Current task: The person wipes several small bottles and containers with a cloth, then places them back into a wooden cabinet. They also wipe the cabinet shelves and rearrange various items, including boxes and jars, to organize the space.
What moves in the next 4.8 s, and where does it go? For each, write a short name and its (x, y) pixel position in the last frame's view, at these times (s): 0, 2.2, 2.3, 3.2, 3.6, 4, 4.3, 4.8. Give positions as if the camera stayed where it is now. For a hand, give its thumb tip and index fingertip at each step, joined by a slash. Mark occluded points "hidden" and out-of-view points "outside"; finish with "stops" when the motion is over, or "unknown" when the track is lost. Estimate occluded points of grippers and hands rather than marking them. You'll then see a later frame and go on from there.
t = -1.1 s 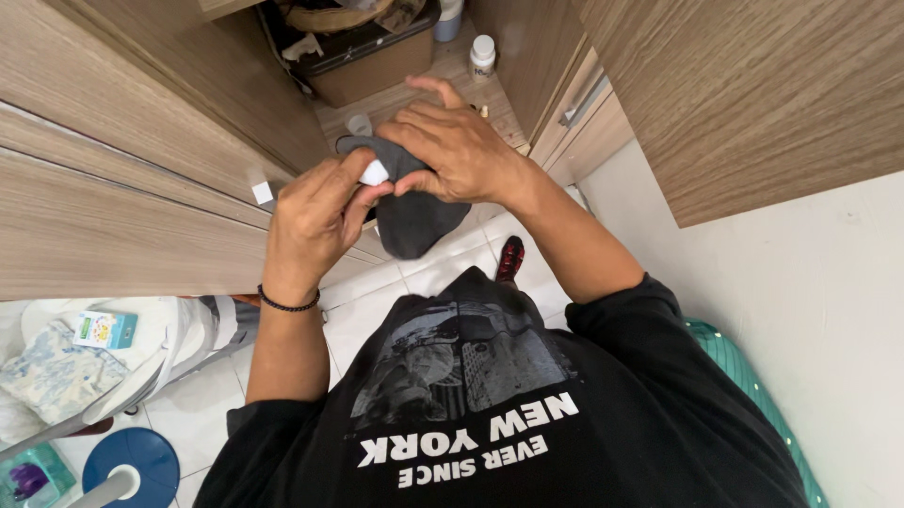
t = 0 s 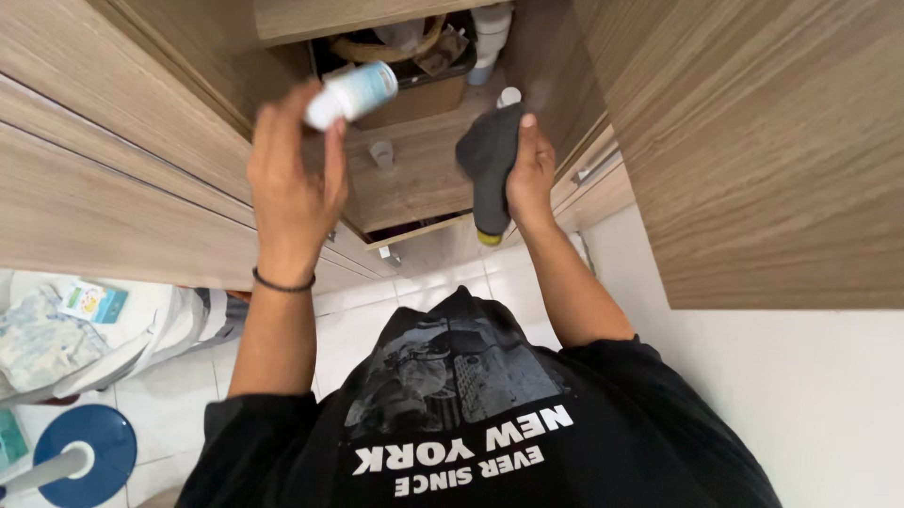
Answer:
white and blue bottle: (353, 95) hidden hidden hidden hidden hidden hidden outside
gray and yellow cloth: (489, 167) (429, 120) (429, 120) (429, 120) (429, 120) (426, 126) (428, 125) (423, 153)
glass dropper bottle with gold collar: (496, 147) (496, 147) (496, 147) (507, 142) (434, 177) (377, 152) (365, 152) (360, 145)
left hand: (338, 118)/(315, 83) (388, 142)/(375, 106) (389, 157)/(380, 130) (407, 187)/(401, 166) (425, 194)/(429, 177) (382, 175)/(387, 164) (375, 176)/(345, 132) (385, 182)/(351, 127)

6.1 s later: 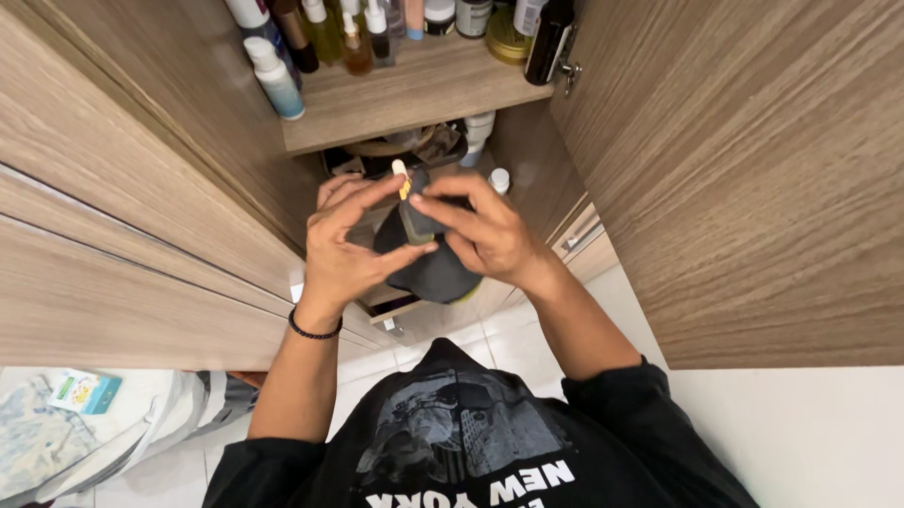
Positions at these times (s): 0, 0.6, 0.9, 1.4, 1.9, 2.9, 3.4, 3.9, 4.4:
gray and yellow cloth: (428, 261) (440, 249) (446, 267) (453, 273) (442, 280) (432, 275) (449, 274) (439, 263) (445, 270)
glass dropper bottle with gold collar: (411, 207) (405, 198) (421, 217) (420, 216) (414, 214) (424, 212) (424, 234) (418, 240) (425, 222)
left hand: (421, 242)/(395, 177) (419, 239)/(397, 174) (431, 255)/(406, 189) (436, 249)/(406, 181) (439, 265)/(406, 189) (438, 256)/(407, 172) (427, 266)/(408, 193) (425, 264)/(409, 198) (430, 265)/(409, 201)
right hand: (445, 226)/(416, 203) (445, 252)/(416, 229) (451, 235)/(423, 213) (451, 229)/(453, 208) (438, 247)/(427, 234) (442, 231)/(437, 188) (447, 242)/(433, 223) (439, 245)/(414, 236) (445, 267)/(428, 250)

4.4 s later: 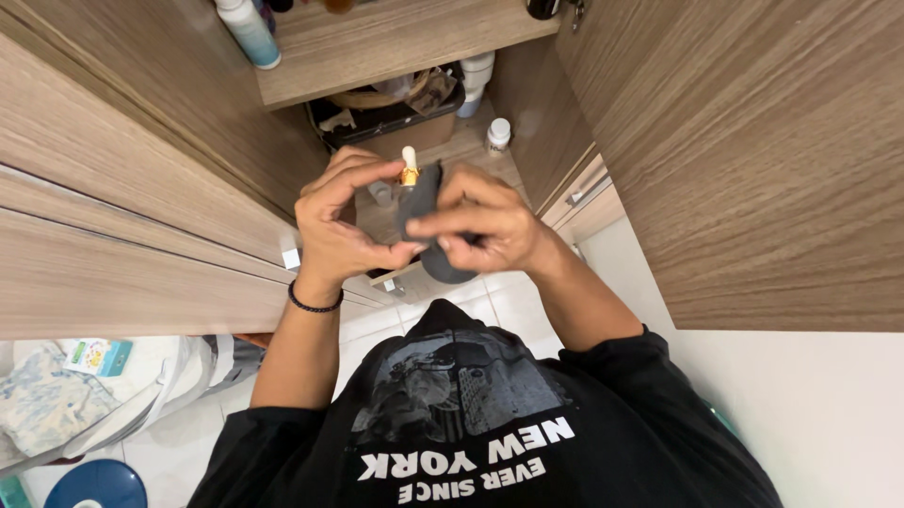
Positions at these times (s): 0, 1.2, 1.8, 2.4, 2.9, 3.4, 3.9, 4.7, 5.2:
gray and yellow cloth: (435, 237) (441, 213) (447, 230) (422, 249) (437, 247) (444, 252) (460, 177) (428, 204) (413, 172)
glass dropper bottle with gold collar: (410, 185) (405, 177) (408, 189) (415, 175) (409, 174) (410, 166) (411, 184) (389, 184) (377, 175)
left hand: (423, 231)/(398, 162) (426, 232)/(397, 153) (427, 225)/(397, 158) (438, 212)/(397, 143) (429, 205)/(395, 139) (422, 190)/(395, 144) (419, 196)/(408, 171) (392, 199)/(380, 173) (389, 187)/(374, 166)
right hand: (439, 234)/(419, 216) (432, 213)/(406, 209) (439, 202)/(406, 199) (430, 215)/(436, 158) (428, 205)/(431, 166) (438, 191)/(433, 165) (484, 172)/(469, 154) (441, 170)/(448, 166) (425, 166)/(422, 147)

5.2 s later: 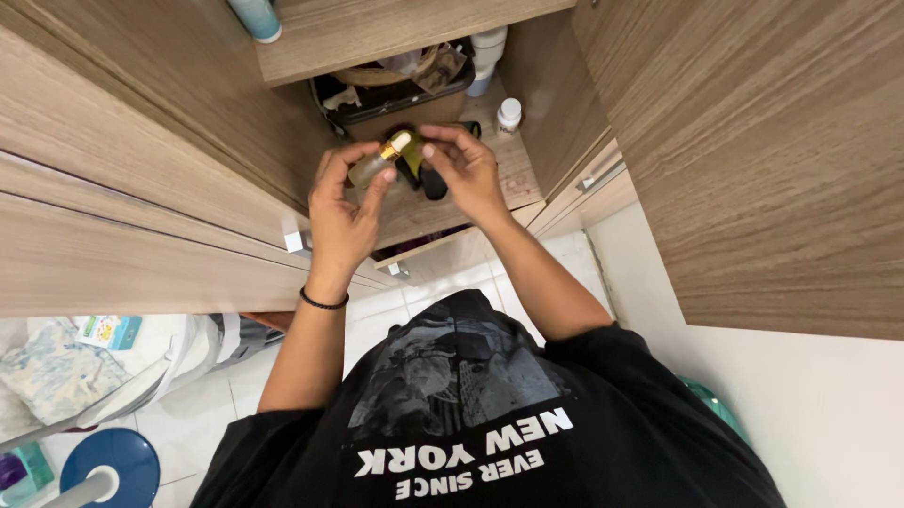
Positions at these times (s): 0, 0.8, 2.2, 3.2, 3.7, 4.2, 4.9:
white pill bottle: (508, 116) (508, 116) (508, 116) (508, 116) (508, 116) (508, 116) (489, 117)
left hand: (391, 171)/(375, 149) (385, 218)/(370, 183) (395, 253)/(387, 221) (389, 265)/(381, 230) stops

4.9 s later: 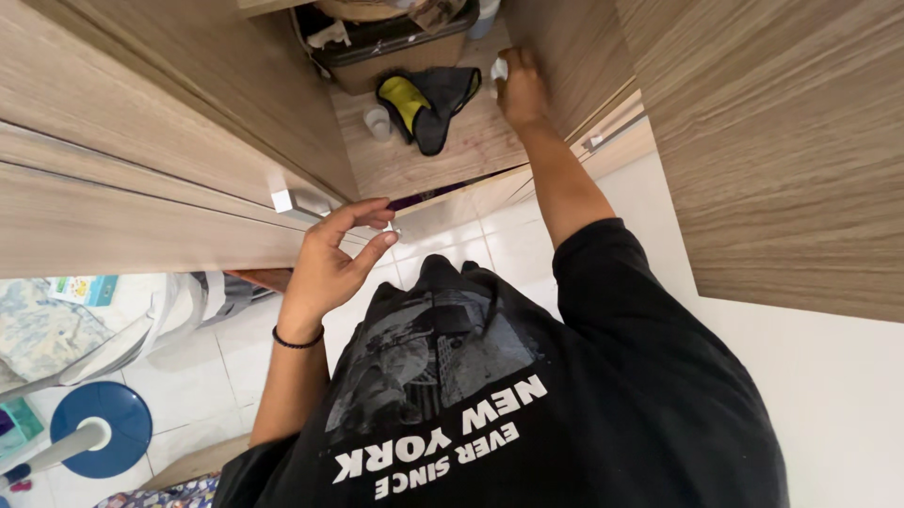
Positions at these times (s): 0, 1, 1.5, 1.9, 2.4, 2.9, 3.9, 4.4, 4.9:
gray and yellow cloth: (427, 104) (427, 104) (427, 104) (427, 104) (427, 104) (427, 104) (436, 120) (513, 112) (490, 108)
white pill bottle: (500, 72) (509, 4) stops
small clear plastic cup: (377, 123) (377, 123) (377, 123) (377, 123) (377, 123) (377, 123) (402, 123) (397, 159) (395, 222)
left hand: (393, 238)/(383, 202) (382, 249)/(371, 216) (375, 259)/(363, 223) (379, 256)/(367, 219) (393, 241)/(383, 209) (398, 233)/(386, 204) (396, 136)/(397, 102) (404, 170)/(390, 134) (413, 224)/(392, 212)

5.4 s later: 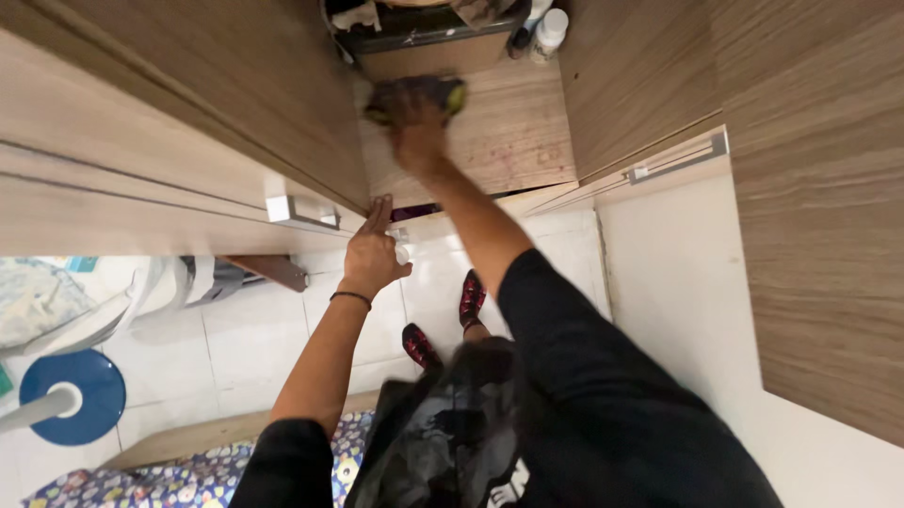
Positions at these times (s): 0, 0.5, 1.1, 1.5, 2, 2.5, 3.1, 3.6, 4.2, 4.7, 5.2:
gray and yellow cloth: (415, 99) (537, 133) (552, 155) (424, 174) (566, 164) (510, 193) (444, 214) (477, 197) (550, 186) (521, 134) (439, 180)
small clear plastic cup: (401, 248) (402, 245) (397, 258) (394, 255) (408, 262) (405, 267) (402, 274) (399, 280) (405, 295) (407, 297) (413, 290)
left hand: (408, 267)/(389, 248) (411, 261)/(392, 243) (406, 272)/(390, 249) (403, 271)/(386, 244) (416, 278)/(399, 217) (410, 275)/(395, 251) (405, 274)/(394, 250) (405, 278)/(391, 251) (416, 293)/(399, 275) (416, 296)/(391, 274) (422, 290)/(403, 270)
right hand: (392, 128)/(390, 97) (514, 157)/(516, 131) (528, 171)/(532, 147) (392, 204)/(393, 179) (530, 162)/(551, 142) (494, 216)/(492, 189) (424, 243)/(421, 216) (440, 213)/(430, 187) (504, 180)/(513, 151) (484, 151)/(487, 120) (418, 210)/(409, 187)

